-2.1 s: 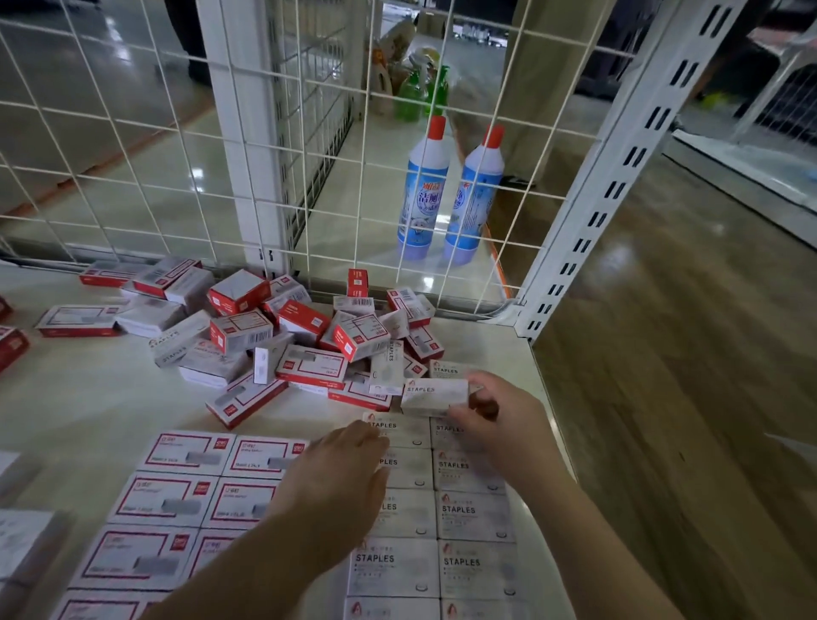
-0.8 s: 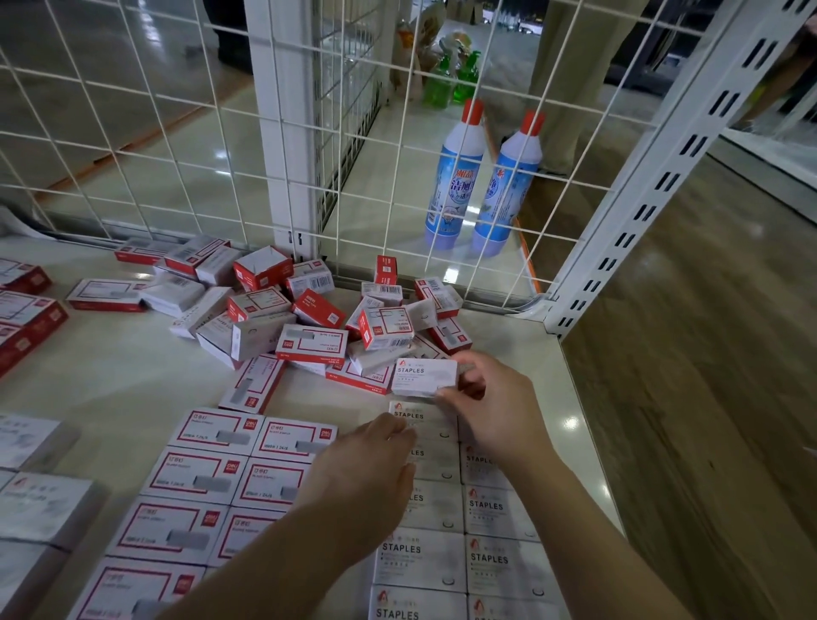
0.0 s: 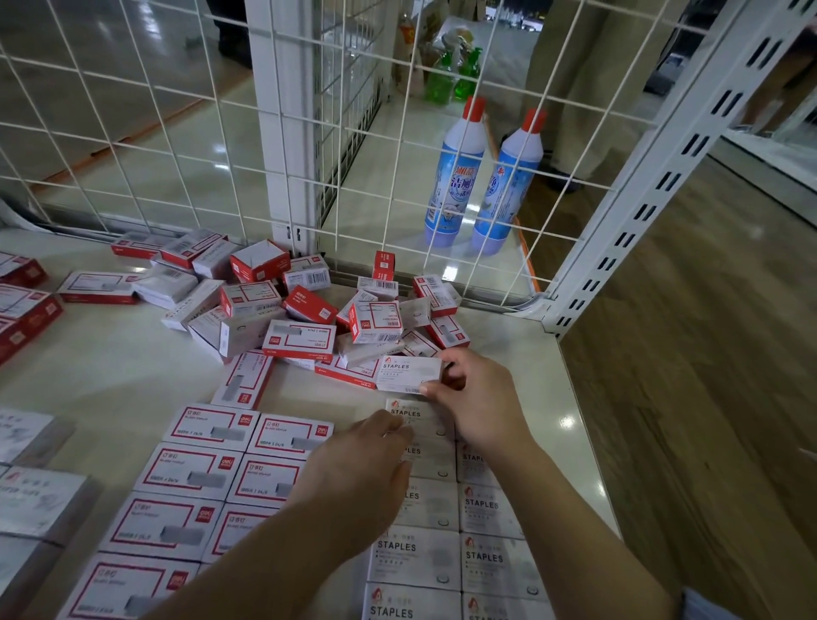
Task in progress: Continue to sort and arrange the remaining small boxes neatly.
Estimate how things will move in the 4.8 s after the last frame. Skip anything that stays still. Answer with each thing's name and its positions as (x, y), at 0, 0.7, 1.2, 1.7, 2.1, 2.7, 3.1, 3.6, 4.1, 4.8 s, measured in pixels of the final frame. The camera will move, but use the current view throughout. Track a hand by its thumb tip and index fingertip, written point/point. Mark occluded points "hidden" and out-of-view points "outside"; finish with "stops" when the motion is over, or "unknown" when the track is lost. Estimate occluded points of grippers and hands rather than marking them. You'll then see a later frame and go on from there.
white staples box: (408, 375) (485, 366) (462, 359) (446, 372) (422, 383) stops
left hand: (423, 439)/(429, 404) (422, 417)/(425, 396) (418, 416)/(419, 406) (420, 417)/(424, 399) (416, 423)/(418, 411) (422, 415)/(422, 384) (423, 417)/(423, 389) (424, 414)/(424, 380) (428, 408)/(432, 374) (343, 393)/(351, 366)
right hand: (424, 375)/(433, 344) (501, 369)/(507, 344) (474, 363)/(482, 343) (457, 376)/(461, 352) (433, 389)/(437, 372) (448, 381)/(438, 360) (450, 387)/(437, 369) (463, 377)/(443, 359) (467, 373)/(461, 368) (383, 333)/(389, 284)

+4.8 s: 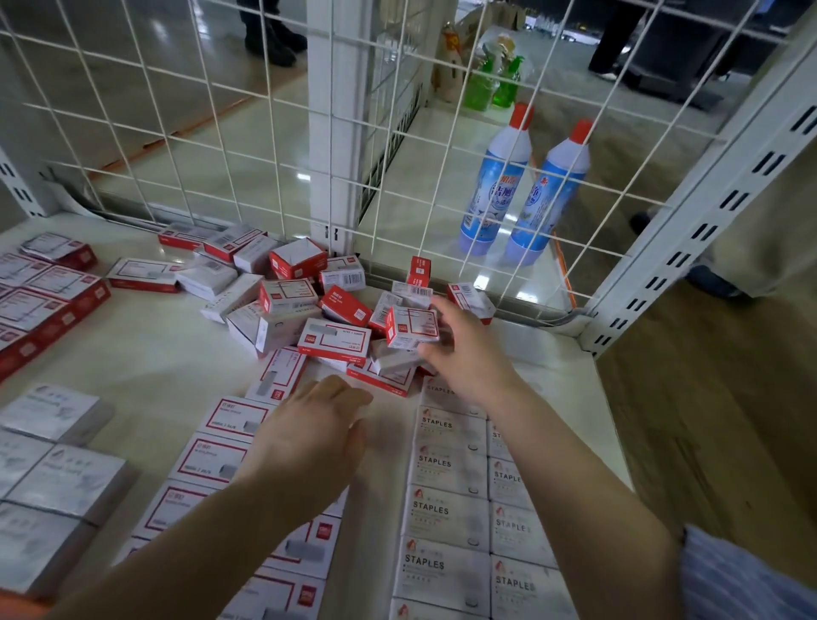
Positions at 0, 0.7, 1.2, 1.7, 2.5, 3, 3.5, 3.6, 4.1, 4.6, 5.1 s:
red and white paper clip box: (412, 327) (407, 391) (373, 452) (375, 430) (375, 471) (373, 449) (377, 439) (377, 439) (363, 438) (268, 381) (147, 323)
left hand: (376, 398)/(385, 370) (336, 400)/(346, 376) (345, 416)/(351, 414) (333, 407)/(346, 409) (366, 430)/(373, 425) (351, 405)/(358, 427) (364, 445)/(365, 415) (363, 448)/(364, 414) (344, 436)/(342, 394) (220, 396)/(235, 349) (55, 349)/(88, 310)
right hand: (417, 339)/(425, 289) (398, 411)/(420, 375) (380, 462)/(371, 407) (389, 443)/(380, 441) (394, 446)/(383, 416) (371, 481)/(393, 416) (391, 461)/(388, 419) (393, 460)/(384, 422) (376, 457)/(373, 413) (292, 407)/(303, 351) (183, 349)/(206, 298)

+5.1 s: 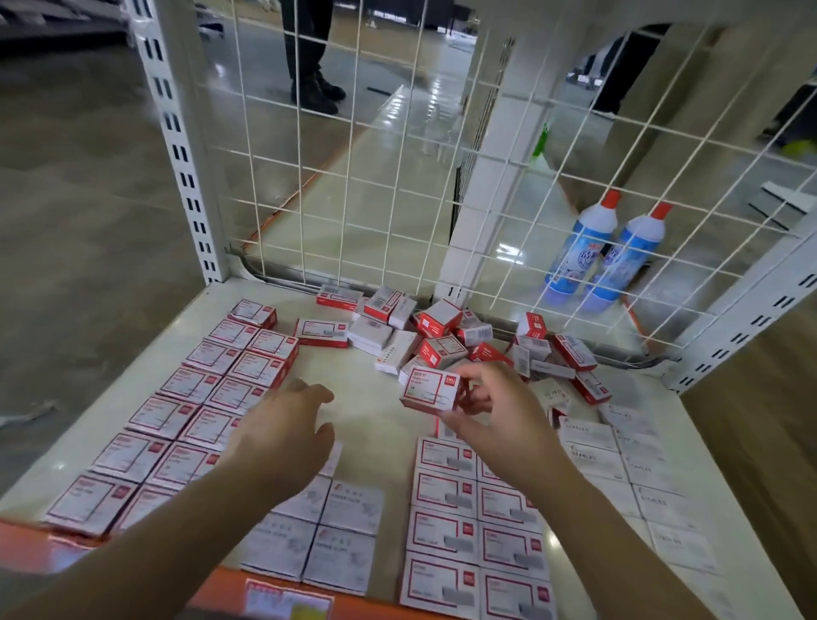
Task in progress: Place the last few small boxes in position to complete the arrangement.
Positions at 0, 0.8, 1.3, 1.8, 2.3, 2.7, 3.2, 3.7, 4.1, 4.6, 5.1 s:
red and white paper clip box: (431, 390) (353, 352) (328, 349) (317, 331) (298, 325) (298, 326) (284, 321) stops
left hand: (333, 406)/(336, 373) (287, 366)/(285, 330) (284, 348)/(283, 321) (281, 348)/(284, 335) (277, 347)/(285, 329) (275, 347)/(285, 328) (266, 333)/(276, 307) (266, 333)/(277, 316) (247, 325)/(243, 287) (253, 320)/(250, 295) (253, 325)/(249, 295)
right hand: (438, 406)/(443, 366) (363, 363)/(369, 335) (332, 355)/(342, 336) (317, 340)/(329, 332) (307, 331)/(308, 318) (316, 318)/(315, 301) (272, 342)/(282, 317) (273, 340)/(282, 309) (278, 340)/(281, 312) (277, 339)/(283, 313) (286, 332)/(290, 306)

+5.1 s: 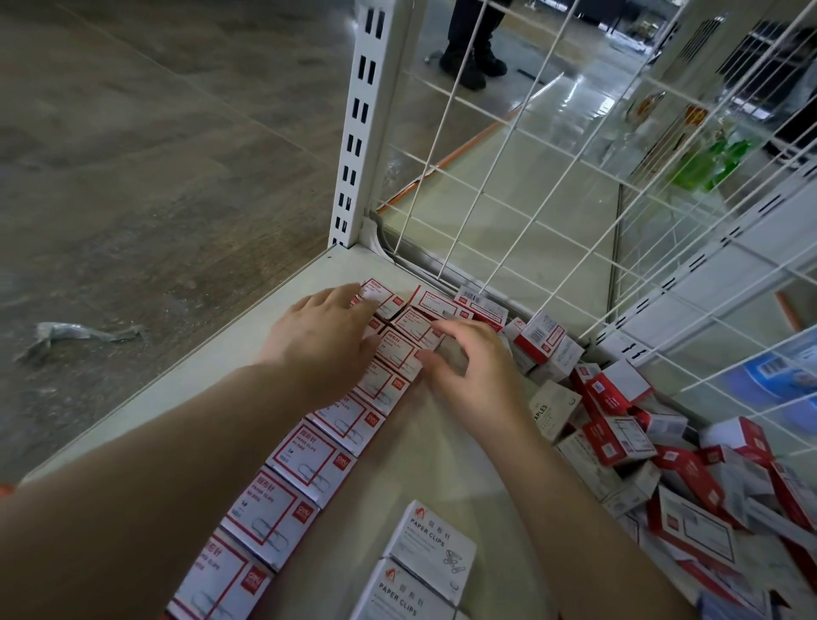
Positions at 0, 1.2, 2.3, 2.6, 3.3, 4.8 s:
white paper clips box: hidden (495, 359) (567, 490) (576, 495) (565, 510) (576, 544)
left hand: (385, 323)/(387, 278) (471, 448)/(456, 446) (563, 497)/(570, 418) (549, 483)/(545, 427) (530, 498)/(524, 457) (542, 515)/(542, 442)
right hand: (420, 342)/(430, 308) (487, 364)/(509, 372) (594, 469)/(578, 440) (639, 476)/(609, 469) (577, 517)/(578, 493) (574, 590)/(614, 527)

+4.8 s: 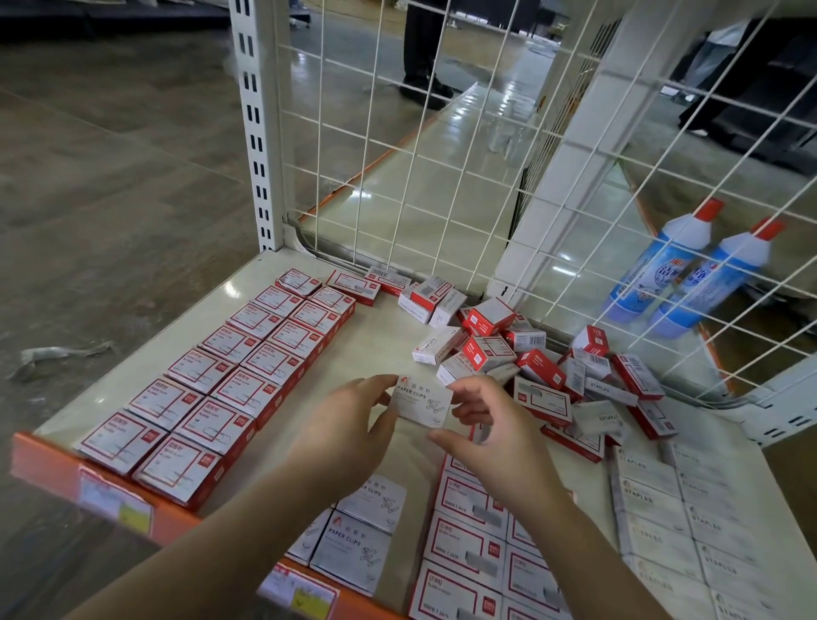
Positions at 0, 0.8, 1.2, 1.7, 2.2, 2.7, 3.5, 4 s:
white paper clips box: (421, 400) (400, 415) (402, 417) (402, 445) (390, 458) (404, 463) stops
white staples box: (502, 375) (502, 375) (502, 375) (502, 375) (502, 375) (502, 375) (489, 387) (494, 378)
left hand: (399, 387)/(402, 346) (347, 415)/(359, 382) (368, 441)/(383, 403) (378, 451)/(385, 404) (377, 455)/(396, 415) (390, 437)/(402, 414) (422, 410)/(431, 398) (425, 406)/(429, 375)
right hand: (422, 428)/(443, 384) (400, 429)/(421, 396) (401, 416)/(406, 388) (400, 444)/(398, 407) (390, 450)/(382, 422) (439, 427)/(430, 407) (493, 381)/(480, 351) (502, 357)/(502, 349)

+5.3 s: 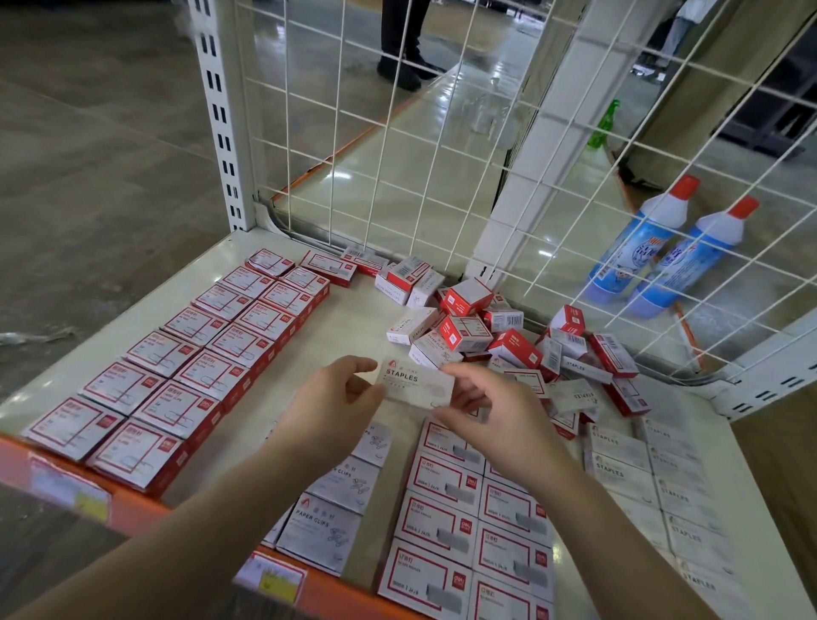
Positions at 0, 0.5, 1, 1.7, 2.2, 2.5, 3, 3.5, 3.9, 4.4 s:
white staples box: (416, 384) (412, 385) (427, 395) (573, 459) (641, 457) (664, 430) (640, 419) (634, 411) (622, 415) (615, 416)
left hand: (382, 375)/(382, 357) (373, 373)/(382, 355) (390, 382)/(392, 358) (498, 423)/(504, 391) (583, 453)/(587, 425) (617, 470)/(615, 421) (608, 463)/(598, 411) (604, 450)/(590, 400) (628, 451)/(617, 410) (631, 453)/(615, 405)
right hand: (427, 408)/(429, 362) (427, 413)/(428, 359) (446, 421)/(441, 373) (585, 491)/(591, 450) (658, 488)/(657, 450) (673, 452)/(667, 431) (661, 434)/(644, 422) (650, 422)/(635, 409) (646, 425)/(627, 398) (650, 431)/(619, 401)

